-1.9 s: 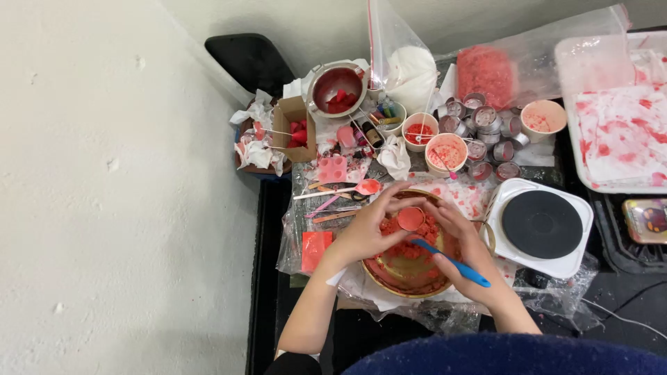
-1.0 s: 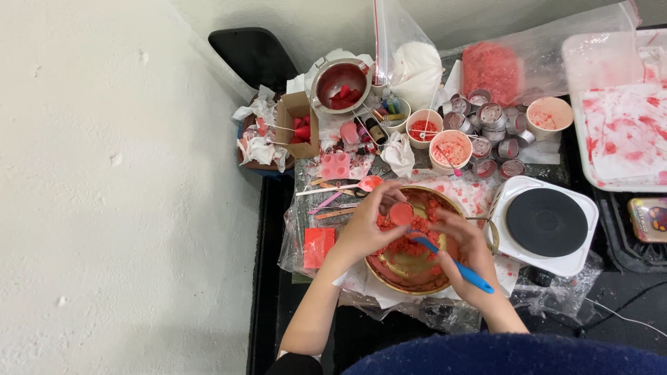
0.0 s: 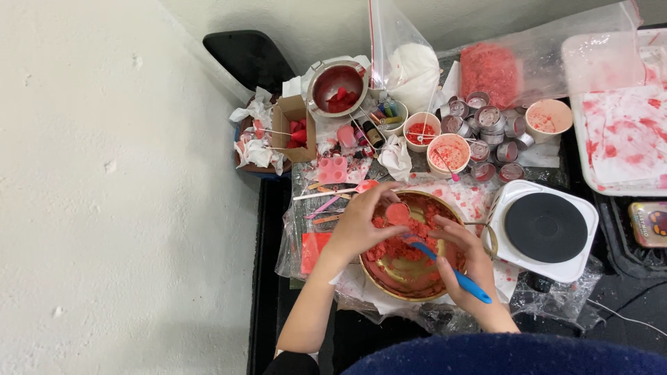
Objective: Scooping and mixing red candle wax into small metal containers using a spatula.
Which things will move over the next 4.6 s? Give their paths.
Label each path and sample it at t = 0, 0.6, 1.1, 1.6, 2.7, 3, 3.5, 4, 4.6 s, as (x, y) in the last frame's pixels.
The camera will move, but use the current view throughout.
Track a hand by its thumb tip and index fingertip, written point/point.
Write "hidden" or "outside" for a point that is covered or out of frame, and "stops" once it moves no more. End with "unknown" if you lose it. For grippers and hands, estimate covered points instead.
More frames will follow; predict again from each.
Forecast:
blue spatula: (445, 267) (446, 272) (445, 269) (476, 268) (457, 240) (484, 243) (484, 249) (489, 240) (460, 265)
small metal tealight tin: (397, 214) (394, 178) (395, 175) stops
small metal tealight tin: hidden hidden hidden (442, 121) (330, 219) (364, 214) (399, 215) (392, 221) (394, 218)
left hand: (408, 231)/(399, 184) (402, 191)/(401, 157) (436, 150)/(440, 138) (438, 119)/(440, 110) (333, 215)/(337, 216) (361, 213)/(366, 210) (405, 228)/(393, 202) (391, 235)/(389, 209) (393, 232)/(394, 208)
right hand: (440, 258)/(448, 227) (433, 270)/(434, 259) (436, 270)/(437, 259) (498, 262)/(481, 260) (477, 229)/(465, 233) (515, 236)/(500, 242) (509, 243)/(495, 250) (529, 235)/(511, 243) (481, 288)/(473, 287)

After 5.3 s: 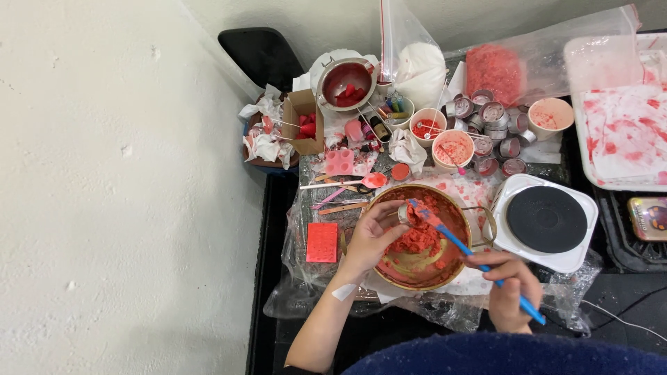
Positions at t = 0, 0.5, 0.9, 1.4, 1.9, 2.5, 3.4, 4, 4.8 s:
blue spatula: (472, 257) (492, 260) (471, 268) (485, 260) (453, 264) (446, 259) (457, 259) (454, 244) (450, 245)
small metal tealight tin: (406, 215) (399, 215) (400, 215) (407, 222) (403, 223) (413, 220) (401, 208) (397, 214) (391, 214)
left hand: (405, 229)/(404, 202) (396, 230)/(393, 204) (398, 228)/(396, 205) (404, 238)/(400, 209) (390, 225)/(399, 212) (395, 222)/(405, 208) (403, 222)/(393, 199) (386, 220)/(391, 201) (390, 230)/(388, 201)
right hand: (515, 280)/(490, 276) (551, 270)/(516, 279) (530, 294)/(491, 286) (533, 269)/(500, 269) (450, 261)/(448, 228) (442, 254)/(437, 210) (460, 252)/(448, 216) (441, 234)/(452, 215) (438, 228)/(440, 208)

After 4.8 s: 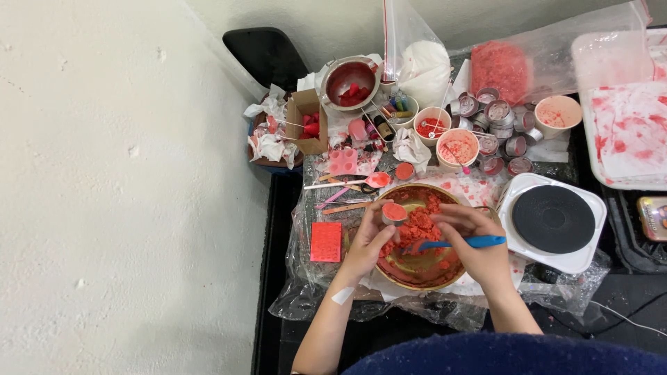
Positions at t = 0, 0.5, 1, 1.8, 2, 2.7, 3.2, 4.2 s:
blue spatula: (453, 244) (452, 243) (439, 250) (440, 256) (446, 254) (446, 255) (452, 248) (452, 254)
small metal tealight tin: (394, 214) (392, 223) (411, 222) (417, 223) (406, 218) (409, 220) (386, 204) (395, 157)
left hand: (393, 230)/(391, 200) (376, 217)/(400, 214) (405, 230)/(410, 209) (418, 235)/(414, 211) (407, 227)/(408, 207) (411, 235)/(400, 211) (395, 215)/(376, 193) (406, 164)/(403, 148)
right hand: (441, 227)/(443, 207) (443, 223)/(436, 208) (435, 230)/(448, 196) (438, 239)/(461, 206) (448, 236)/(468, 204) (443, 235)/(472, 203) (444, 230)/(468, 199) (442, 245)/(443, 242)

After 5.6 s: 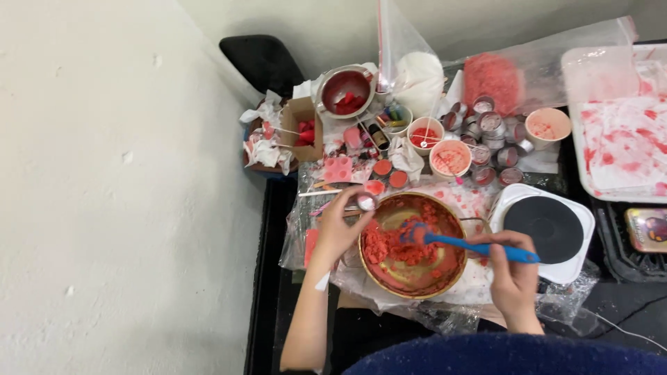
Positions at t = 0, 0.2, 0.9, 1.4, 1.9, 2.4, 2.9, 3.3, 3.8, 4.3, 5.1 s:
blue spatula: (467, 244) (437, 249) (443, 256) (441, 245) (458, 260) (454, 250) (481, 250) (482, 253) (485, 240) (457, 264) (455, 259)
small metal tealight tin: (366, 202) (364, 218) (359, 225) (362, 234) (357, 226) (362, 231) (384, 234) (399, 235) (391, 226) (397, 222) (394, 220)
left hand: (375, 214)/(369, 193) (369, 231)/(363, 210) (363, 235)/(356, 214) (366, 245)/(361, 221) (360, 236)/(356, 216) (366, 241)/(359, 218) (392, 248)/(380, 221) (405, 250)/(394, 224) (396, 240)/(382, 218) (398, 236)/(392, 218) (399, 236)/(389, 215)
right hand: (494, 245)/(495, 237) (455, 246)/(454, 238) (469, 250)/(477, 247) (474, 241)/(476, 241) (486, 257)/(494, 256) (490, 248)/(491, 248) (520, 257)/(516, 250) (529, 260)/(515, 260) (535, 261)/(519, 254) (504, 296)/(477, 303) (520, 283)/(481, 292)

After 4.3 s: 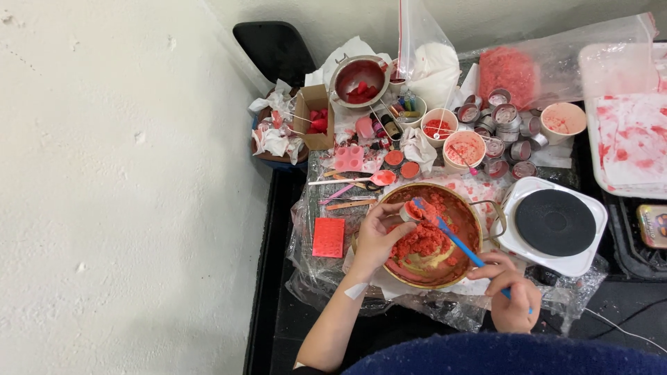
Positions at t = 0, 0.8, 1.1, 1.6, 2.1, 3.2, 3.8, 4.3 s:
blue spatula: (469, 253) (467, 249) (475, 250) (469, 242) (451, 250) (430, 256) stops
small metal tealight tin: (409, 211) (406, 209) (404, 207) (410, 211) (405, 208) (417, 219) (388, 202) (393, 177)
left hand: (410, 225)/(403, 207) (411, 225)/(401, 204) (407, 221)/(395, 204) (408, 224)/(405, 201) (401, 220)/(397, 197) (416, 231)/(414, 212) (394, 212)/(378, 182) (407, 183)/(408, 143)
right hand: (517, 285)/(489, 292) (533, 272)/(492, 282) (559, 272)/(518, 296) (538, 276)/(496, 281) (460, 289)/(443, 271) (448, 248)/(447, 214) (451, 233)/(456, 221) (444, 237)/(441, 229)

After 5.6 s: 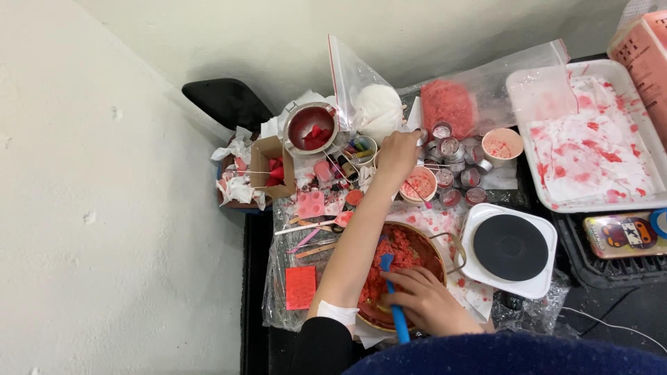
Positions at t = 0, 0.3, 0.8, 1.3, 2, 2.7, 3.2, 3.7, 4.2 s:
blue spatula: (393, 294) (444, 262) (436, 263) (411, 275) (405, 270) (444, 283) (435, 309) (454, 301) (410, 318)
small metal tealight tin: (421, 136) (409, 156) (336, 264) (322, 267) (313, 278) (365, 268) (366, 266) (362, 264) (355, 259)
gold pot with red wax: (394, 276) (394, 276) (394, 276) (385, 275) (377, 274) (370, 273) stops
left hand: (419, 150)/(420, 137) (408, 160)/(408, 145) (351, 262)/(335, 247) (337, 265)/(325, 258) (327, 277)/(319, 265) (380, 282)/(352, 261) (378, 278)/(353, 262) (364, 271)/(363, 252) (360, 266)/(357, 251)
right hand: (400, 312)/(384, 301) (442, 263)/(436, 256) (449, 252)/(445, 250) (420, 264)/(419, 262) (422, 259)/(417, 263) (464, 281)/(459, 279) (437, 307)/(437, 304) (472, 311)/(464, 301) (421, 338)/(421, 333)

